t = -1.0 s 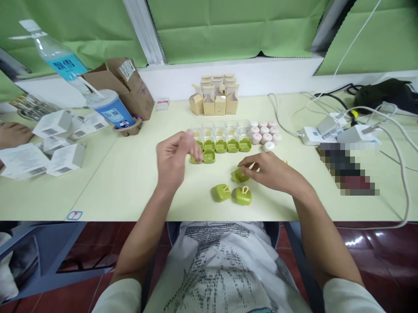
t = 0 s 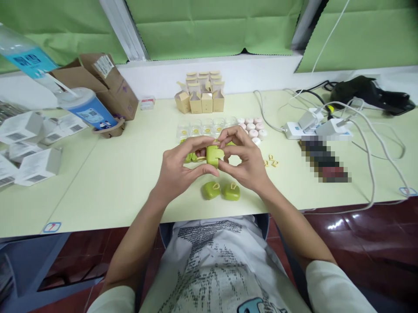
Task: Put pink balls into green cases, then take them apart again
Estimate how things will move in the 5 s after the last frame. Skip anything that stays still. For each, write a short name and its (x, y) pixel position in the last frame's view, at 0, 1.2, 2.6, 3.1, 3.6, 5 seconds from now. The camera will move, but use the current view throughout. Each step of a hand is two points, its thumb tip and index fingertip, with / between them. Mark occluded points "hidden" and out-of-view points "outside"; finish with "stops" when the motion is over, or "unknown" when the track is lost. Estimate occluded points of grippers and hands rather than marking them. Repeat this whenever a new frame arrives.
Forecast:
green plastic case: (213, 156) (203, 153) (209, 155) stops
green plastic case: (211, 190) (211, 190) (211, 190) (211, 190) (211, 190) (210, 152)
small yellow loop: (221, 154) (254, 162) hidden hidden hidden hidden
small yellow loop: (216, 185) (216, 185) (216, 185) (216, 185) (216, 185) (219, 153)
left hand: (224, 172)/(214, 141) (209, 161)/(209, 143) (183, 163)/(182, 148) (183, 164)/(181, 148) (183, 161)/(185, 145) (222, 164)/(216, 144)
right hand: (213, 160)/(218, 164) (260, 161)/(259, 165) (213, 157)/(208, 159) (213, 158)/(207, 160) (212, 193)/(203, 178) (217, 156)/(219, 152)

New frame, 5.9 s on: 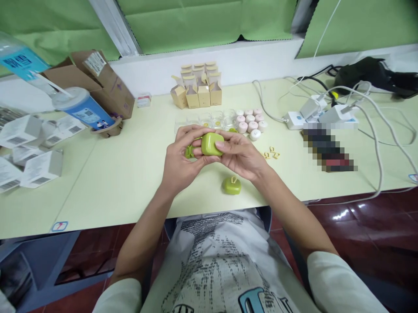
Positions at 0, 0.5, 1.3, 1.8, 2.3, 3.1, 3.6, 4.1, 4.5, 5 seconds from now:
green plastic case: (212, 144) (209, 142) (203, 140) (218, 149) (227, 147) (220, 148) stops
green plastic case: (232, 186) (232, 186) (232, 186) (232, 186) (232, 186) (232, 186) (232, 186) (232, 186) (225, 178) (225, 151)
left hand: (222, 155)/(213, 131) (222, 152)/(210, 130) (216, 150)/(205, 130) (221, 147)/(213, 154) (189, 146)/(190, 149) (180, 144)/(179, 145) (196, 149)/(196, 154) (196, 149)/(197, 154) (199, 152)/(200, 157) (220, 169)/(219, 145)
right hand: (210, 144)/(202, 140) (211, 137)/(206, 131) (254, 146)/(254, 148) (218, 147)/(209, 138) (228, 140)/(224, 146) (223, 152)/(224, 152) (202, 174)/(176, 166) (225, 191)/(225, 179) (223, 177)/(220, 179) (223, 145)/(223, 142)

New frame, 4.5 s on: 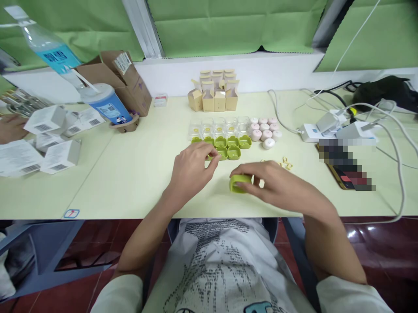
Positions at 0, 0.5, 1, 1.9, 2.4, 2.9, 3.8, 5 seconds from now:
green plastic case: (240, 183) (244, 157) (235, 162) (235, 167) (235, 167) (237, 166) (229, 161) (247, 154)
left hand: (215, 156)/(215, 160) (235, 175)/(237, 150) (239, 170)/(245, 151) (243, 177)/(239, 159) (247, 178)/(242, 158) (247, 180)/(245, 158) (230, 172)/(230, 153) (196, 159)/(191, 149)
right hand: (237, 182)/(234, 184) (242, 151)/(241, 148) (240, 162)/(237, 165) (241, 166)/(234, 170) (236, 170)/(233, 172) (236, 173)/(239, 175) (275, 163)/(277, 167) (252, 153)/(252, 160)

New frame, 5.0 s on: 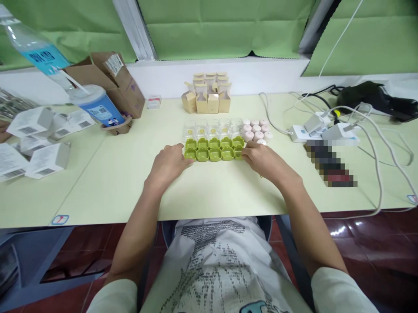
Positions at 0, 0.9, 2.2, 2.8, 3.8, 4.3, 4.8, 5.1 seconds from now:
left hand: (191, 160)/(186, 151) (188, 153)/(182, 151) (207, 186)/(203, 190) (215, 185)/(203, 185) unknown
right hand: (246, 153)/(245, 160) (269, 154)/(270, 164) (203, 199)/(192, 201) (210, 188)/(203, 201) (199, 187)/(214, 168) (230, 169)/(238, 179) (243, 138)/(246, 140) (241, 144)/(234, 119)

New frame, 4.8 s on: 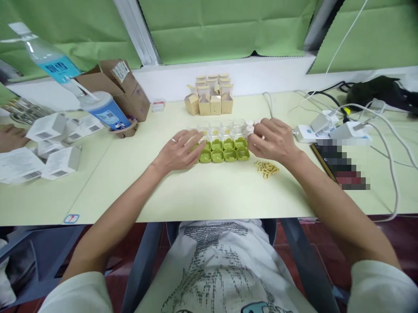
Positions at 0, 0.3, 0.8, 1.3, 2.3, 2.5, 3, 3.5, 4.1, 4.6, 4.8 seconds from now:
left hand: (200, 155)/(205, 147) (185, 135)/(176, 110) (168, 136)/(171, 130) (173, 138)/(176, 135) (171, 145)/(170, 145) (173, 144)/(172, 145) (174, 143)/(172, 144) (174, 143)/(172, 144) (174, 143)/(173, 144) (175, 141)/(176, 142) (181, 142)/(187, 140)
right hand: (245, 139)/(248, 141) (243, 144)/(235, 120) (247, 137)/(239, 127) (253, 139)/(255, 144) (263, 135)/(265, 142) (260, 138)/(270, 148) (254, 164)/(256, 162) (261, 144)/(267, 148) (265, 148)/(263, 143) (263, 145)/(261, 142) (259, 156)/(259, 158)

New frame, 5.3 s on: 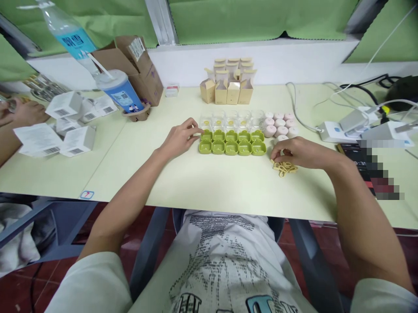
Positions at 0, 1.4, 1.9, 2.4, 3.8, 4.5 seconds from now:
green plastic case: (259, 150) (259, 150) (259, 150) (259, 150) (236, 150) (240, 152)
small yellow loop: hidden (258, 141) (266, 137) (268, 135) (244, 148) hidden
right hand: (274, 159)/(273, 161) (255, 145)/(262, 141) (259, 141)/(267, 137) (267, 131)/(266, 127) (245, 150)/(242, 149) (247, 151)/(244, 153)

